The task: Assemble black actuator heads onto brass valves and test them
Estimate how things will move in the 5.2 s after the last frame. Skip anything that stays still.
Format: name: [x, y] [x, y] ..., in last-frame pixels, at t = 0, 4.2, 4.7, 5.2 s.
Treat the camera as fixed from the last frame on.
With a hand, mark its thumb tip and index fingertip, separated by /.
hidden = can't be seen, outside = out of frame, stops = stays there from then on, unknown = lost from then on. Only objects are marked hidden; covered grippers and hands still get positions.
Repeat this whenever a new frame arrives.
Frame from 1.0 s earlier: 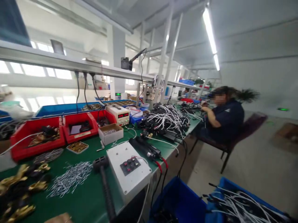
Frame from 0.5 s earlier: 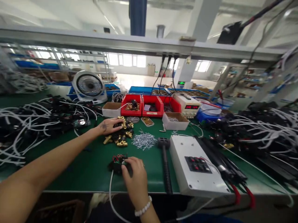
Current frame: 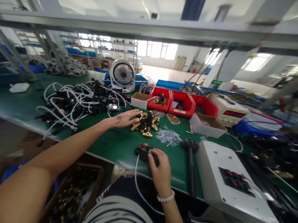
handful of brass valves: hidden hidden [132, 126] [140, 112]

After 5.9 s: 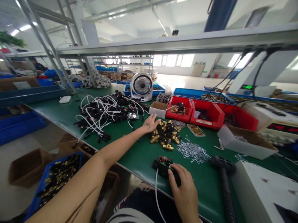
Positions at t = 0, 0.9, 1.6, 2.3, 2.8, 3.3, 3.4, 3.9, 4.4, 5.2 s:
black actuator head with white cable: [164, 167] [164, 166] [169, 165] [169, 165] [169, 165] [169, 165] [169, 165] [169, 165] [176, 168] [190, 137]
brass valve with black collar: hidden hidden [197, 153] [211, 172] [200, 168] [197, 168] [199, 168] [192, 167] [209, 174] [193, 170]
left hand: [161, 122]/[158, 117] [141, 129]/[140, 125] [192, 152]/[197, 141] [196, 152]/[204, 153] [189, 156]/[195, 160] [191, 146]/[188, 150] [186, 144]/[178, 148] [201, 153]/[194, 160] [176, 175]/[177, 172] [189, 128]/[198, 126]
right hand: [169, 170]/[170, 166] [170, 170]/[170, 166] [218, 159]/[188, 161] [231, 182]/[200, 159] [207, 182]/[195, 164] [207, 177]/[193, 162] [209, 175]/[195, 161] [203, 178]/[191, 162] [203, 178]/[212, 163] [199, 172]/[192, 159]

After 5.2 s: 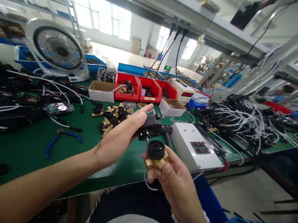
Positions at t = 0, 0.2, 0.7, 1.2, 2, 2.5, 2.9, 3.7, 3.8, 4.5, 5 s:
black actuator head with white cable: [150, 126] [149, 122] [155, 134] [167, 130] [146, 152] [150, 163] [140, 145] [135, 142] [135, 142] [138, 143] [138, 143]
brass valve with black collar: [157, 158] [152, 154] [155, 153] [165, 150] [145, 168] [148, 179] [144, 157] [142, 156] stops
black rubber mallet: [168, 136] [168, 136] [168, 136] [168, 136] [168, 136] [168, 136] [168, 136] [168, 136] [168, 136] [167, 138] [177, 133]
small metal retaining clip: hidden hidden hidden hidden hidden hidden [151, 128] [141, 143] [141, 143] [142, 144] [142, 146]
left hand: [145, 111]/[152, 105] [146, 112]/[152, 100] [159, 131]/[159, 108] [163, 155]/[164, 118] [143, 172]/[146, 147] [147, 187]/[151, 156] [145, 162]/[142, 140] [143, 160]/[139, 134] [143, 160]/[139, 135] stops
right hand: [164, 161]/[153, 144] [155, 159]/[151, 140] [152, 157]/[153, 138] [180, 147]/[170, 133] [156, 126]/[155, 123] [143, 137]/[143, 138] [150, 125]/[150, 124] [147, 141]/[143, 144] [147, 141]/[144, 145] [162, 144]/[169, 132] [179, 146]/[175, 148]

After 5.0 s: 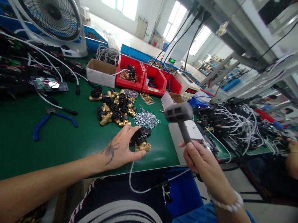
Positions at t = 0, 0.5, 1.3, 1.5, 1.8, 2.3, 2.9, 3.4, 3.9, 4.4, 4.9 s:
brass valve with black collar: [143, 146] [144, 148] [145, 147] [143, 149] [145, 148] [145, 148] [145, 147] [146, 152] [145, 150] stops
black rubber mallet: [183, 128] [199, 132] [206, 130] [166, 143] [176, 138] [193, 135] [182, 133] [138, 142] [161, 132] [165, 144] [188, 140]
left hand: [145, 151]/[143, 128] [146, 153]/[145, 131] [146, 153]/[144, 130] [145, 153]/[145, 131] [145, 152]/[144, 131] [145, 153]/[144, 131] [145, 152]/[144, 129] [145, 158]/[148, 140] unknown
right hand: [187, 142]/[178, 144] [198, 143]/[192, 161] [200, 144]/[193, 162] [179, 153]/[185, 171] [189, 148]/[188, 169] [193, 147]/[188, 166] [169, 151]/[171, 156] [152, 144]/[140, 139] [158, 140]/[156, 142] [182, 153]/[183, 169] [187, 151]/[186, 168]

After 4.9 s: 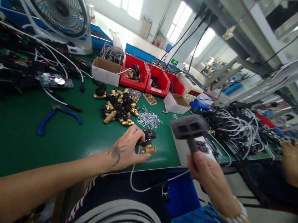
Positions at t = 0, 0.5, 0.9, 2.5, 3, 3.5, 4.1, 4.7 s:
black actuator head with white cable: [148, 136] [154, 124] [147, 103] hidden hidden [148, 134] [148, 134] [145, 138]
brass valve with black collar: [149, 149] [153, 139] [147, 124] hidden hidden [148, 147] [149, 150] [147, 150]
black rubber mallet: [192, 141] [230, 136] [194, 139] hidden hidden hidden [162, 122] [206, 144]
small metal retaining clip: [149, 141] [152, 128] [147, 110] hidden hidden hidden hidden [147, 141]
left hand: [148, 153]/[145, 141] [151, 145]/[151, 115] [144, 127]/[141, 98] unknown
right hand: [191, 151]/[189, 168] [223, 148]/[202, 160] [197, 148]/[180, 161] unknown

